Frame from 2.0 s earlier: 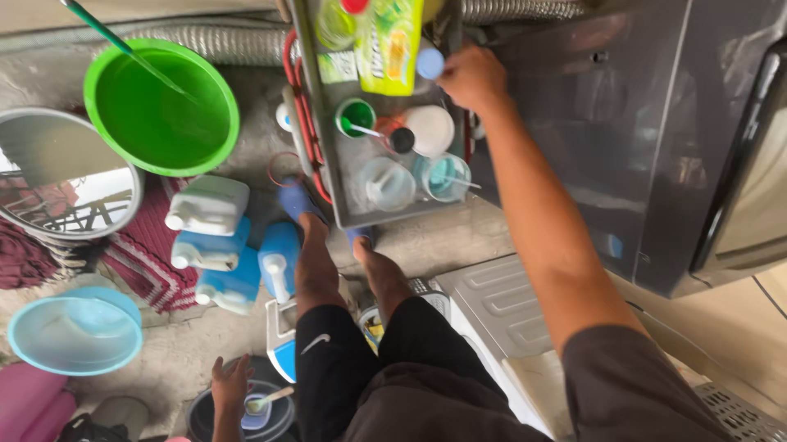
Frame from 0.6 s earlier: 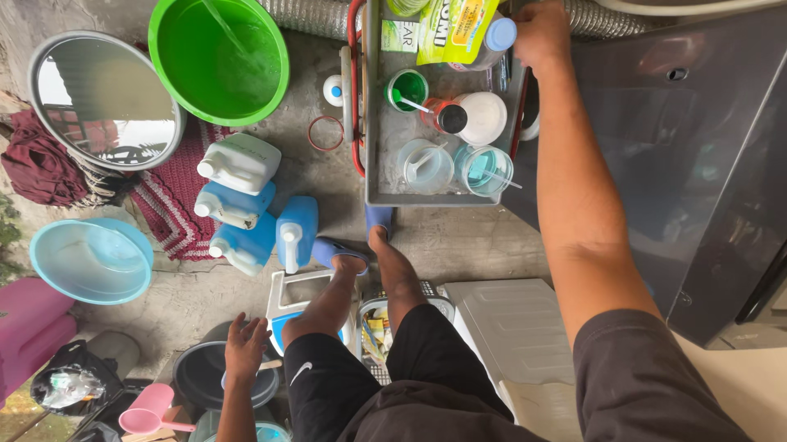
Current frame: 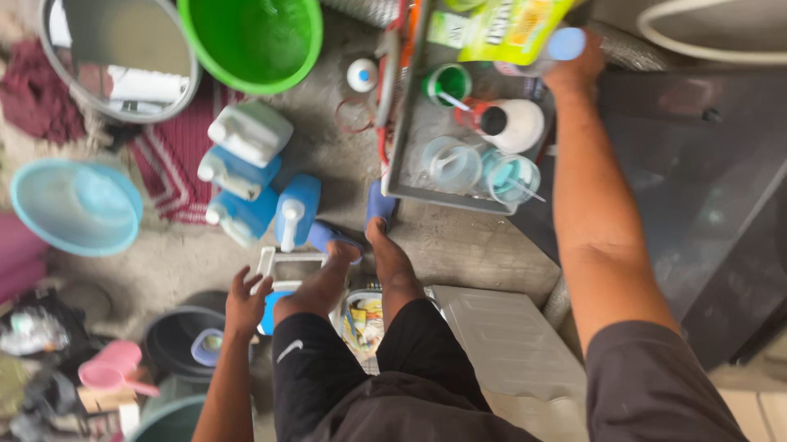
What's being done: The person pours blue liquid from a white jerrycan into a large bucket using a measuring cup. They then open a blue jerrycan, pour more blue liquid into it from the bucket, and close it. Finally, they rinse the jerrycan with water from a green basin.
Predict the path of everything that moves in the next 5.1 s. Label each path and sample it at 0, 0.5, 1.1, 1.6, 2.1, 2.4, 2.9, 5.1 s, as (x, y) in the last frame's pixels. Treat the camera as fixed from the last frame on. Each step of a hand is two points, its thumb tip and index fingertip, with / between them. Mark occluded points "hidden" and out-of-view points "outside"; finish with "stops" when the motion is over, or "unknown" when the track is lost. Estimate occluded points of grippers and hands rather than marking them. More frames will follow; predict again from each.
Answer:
blue toothbrush: hidden (632, 82) (331, 173) (273, 152) (287, 97) (253, 93) (262, 85) hidden
white jerrycan: (252, 133) (252, 133) (252, 133) (252, 133) (252, 133) (252, 133) (252, 133) (256, 113)
white and blue plastic stool: (288, 289) (288, 289) (287, 291) (297, 290) (305, 286) (316, 259) (308, 244) (308, 244)
left hand: (270, 277)/(248, 263) (278, 285)/(257, 276) (261, 281)/(259, 275) (300, 310)/(293, 274) (308, 290)/(305, 278) (322, 273)/(319, 251) (284, 244)/(289, 243) (267, 121)/(241, 108)
right hand: (542, 37)/(571, 9) (635, 91)/(636, 90) (338, 189)/(341, 195) (273, 158)/(276, 164) (292, 111)/(295, 114) (263, 104)/(269, 106) (273, 99)/(281, 100) unknown

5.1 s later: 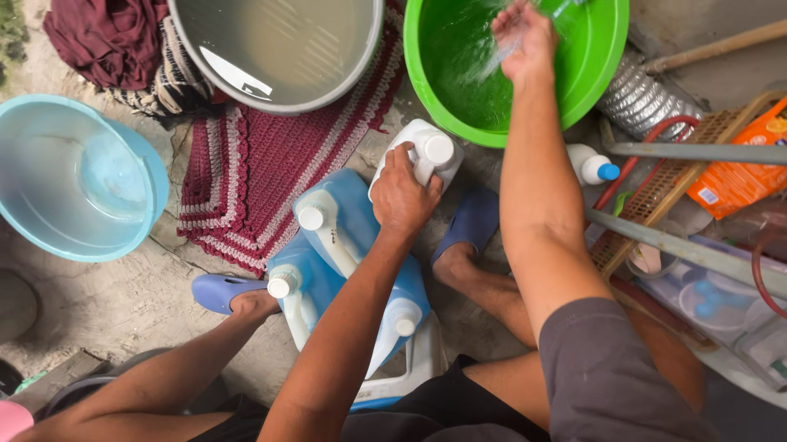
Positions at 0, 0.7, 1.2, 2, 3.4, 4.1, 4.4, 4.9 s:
blue toothbrush: hidden (541, 63) (528, 41) (454, 169) (476, 130) (334, 199) (270, 239) (100, 327)
white jerrycan: (421, 160) (422, 160) (422, 158) (423, 186) (442, 162) (429, 164) stops
jerrycan of blue liquid: (301, 280) (301, 280) (301, 280) (301, 280) (301, 280) (290, 268) (178, 306) (55, 348)
jerrycan of blue liquid: (338, 221) (338, 221) (338, 221) (338, 221) (338, 221) (328, 222) (278, 251) (107, 340)
left hand: (437, 177)/(408, 144) (445, 165)/(415, 124) (444, 171)/(397, 132) (430, 229)/(410, 180) (428, 217)/(410, 164) (290, 267)/(289, 280) (174, 300)/(177, 308) (43, 333)/(58, 348)

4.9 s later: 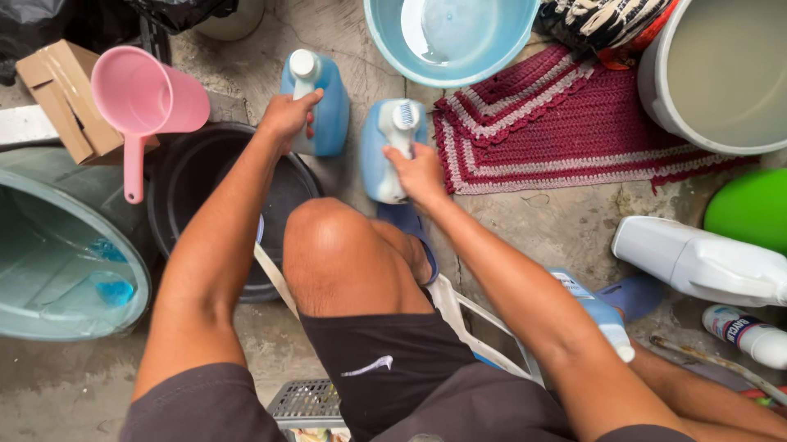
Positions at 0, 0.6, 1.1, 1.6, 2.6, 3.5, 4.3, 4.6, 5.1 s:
blue toothbrush: (407, 138) (368, 158) (569, 343) (515, 289) (396, 170) hidden outside outside outside
white jerrycan: (701, 260) (701, 260) (701, 260) (701, 260) (701, 260) (701, 260) (731, 267) (718, 258) (696, 237)
jerrycan of blue liquid: (315, 104) (306, 90) (301, 97) (295, 80) stops
jerrycan of blue liquid: (393, 150) (348, 156) stops
jerrycan of blue liquid: (593, 313) (593, 313) (560, 314) (532, 279) (397, 137) hidden (542, 186) stops
pink water dipper: (148, 96) (148, 96) (148, 96) (148, 96) (157, 89) outside outside outside outside
left hand: (328, 86)/(318, 108) (294, 105)/(274, 92) (301, 134)/(258, 106) (312, 181)/(270, 158) (165, 145)/(118, 144) outside (757, 291)/(765, 263) (744, 277)/(752, 247) (736, 255)/(770, 207)
right hand: (377, 136)/(381, 141) (340, 166)/(332, 161) (560, 374)/(577, 347) (540, 306)/(536, 283) (420, 163)/(386, 148) outside outside outside outside

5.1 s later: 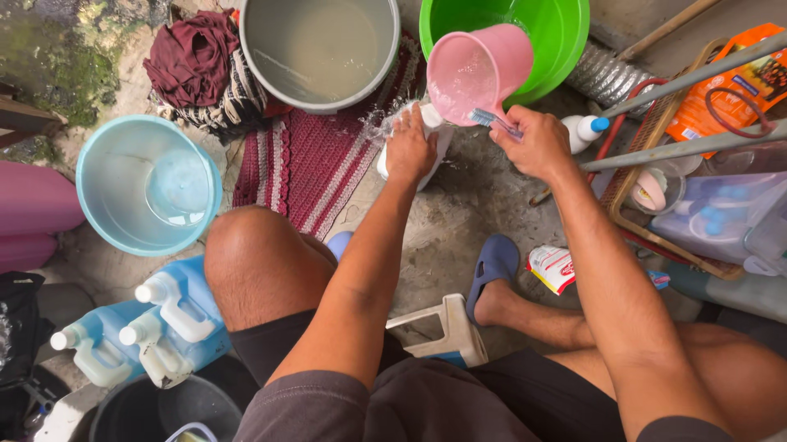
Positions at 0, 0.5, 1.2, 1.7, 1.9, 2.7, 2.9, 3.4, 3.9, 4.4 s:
blue toothbrush: (504, 125) (504, 66) (454, 153) (460, 163) (440, 171) (407, 185) (404, 185) (417, 144) (421, 119) (378, 167)
white jerrycan: (418, 145) (425, 142) (423, 143) (421, 148) (408, 170) (395, 178) (390, 174) (397, 180) (399, 174) (404, 163)
left hand: (439, 132)/(413, 92) (429, 130)/(414, 106) (429, 138)/(409, 111) (433, 149)/(410, 117) (410, 187)/(388, 149) (391, 218)/(355, 180) (386, 210)/(349, 175) (400, 214)/(365, 172) (396, 206)/(361, 171) (404, 189)/(376, 162)
right hand: (493, 130)/(509, 129) (494, 76)/(516, 82) (461, 144)/(455, 150) (458, 151)/(452, 167) (443, 176)/(450, 186) (416, 179)/(424, 181) (416, 177)/(428, 181) (409, 154)/(411, 157) (422, 131)/(436, 131) (407, 173)/(395, 156)

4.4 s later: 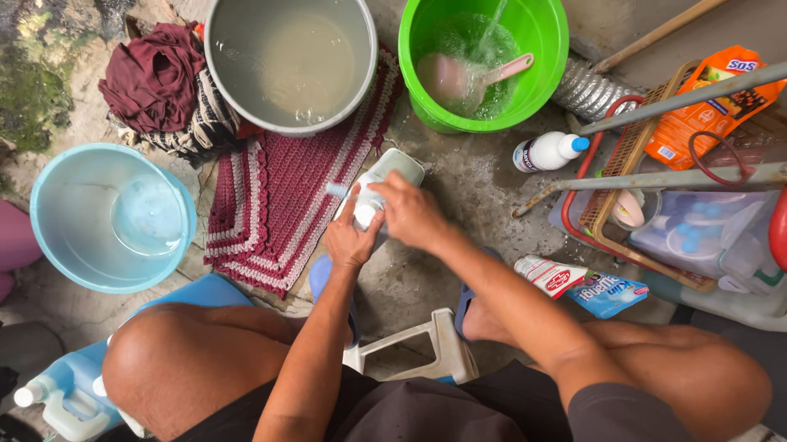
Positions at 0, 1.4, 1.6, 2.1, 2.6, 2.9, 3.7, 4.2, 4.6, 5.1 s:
blue toothbrush: (359, 196) (350, 197) (354, 191) (348, 200) (346, 218) (336, 213) (376, 176) (413, 199) (383, 199) (383, 194)
white jerrycan: (385, 187) (378, 178) (380, 178) (379, 182) (377, 186) (376, 175) (383, 182) (368, 192) (347, 191) (350, 191)
pink water dipper: (450, 81) (469, 64) (442, 78) (460, 73) (465, 85) (447, 60) stops
left hand: (386, 215)/(357, 186) (347, 180)/(351, 179) (349, 169)/(360, 192) (347, 184)/(346, 176) (343, 201)/(343, 189) (342, 198)/(344, 188) (369, 194)/(351, 178) (351, 200)/(325, 192) (304, 200)/(305, 203) (309, 203)/(304, 202)
right hand: (390, 201)/(376, 184) (493, 80)/(497, 107) (474, 111)/(479, 124) (483, 113)/(489, 127) (482, 98)/(485, 100) (379, 225)/(376, 207) (392, 194)/(394, 179) (415, 188)/(420, 191) (381, 184)/(391, 188) (396, 165)/(406, 167)

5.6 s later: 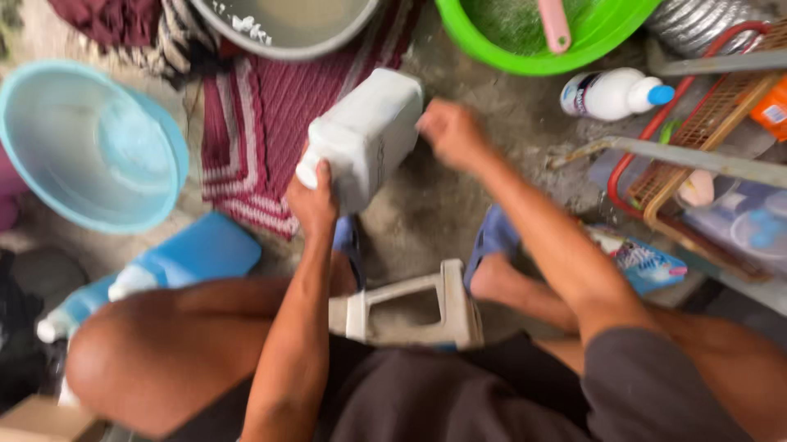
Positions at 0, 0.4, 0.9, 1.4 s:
white jerrycan: (365, 135) (366, 135) (386, 150) (386, 144)
left hand: (323, 151)/(312, 139) (330, 151)/(310, 134) (395, 179)/(363, 131) (376, 165)/(344, 131)
right hand: (413, 115)/(428, 121) (402, 135)/(418, 140) (410, 120)/(428, 126) (406, 139)/(425, 147)

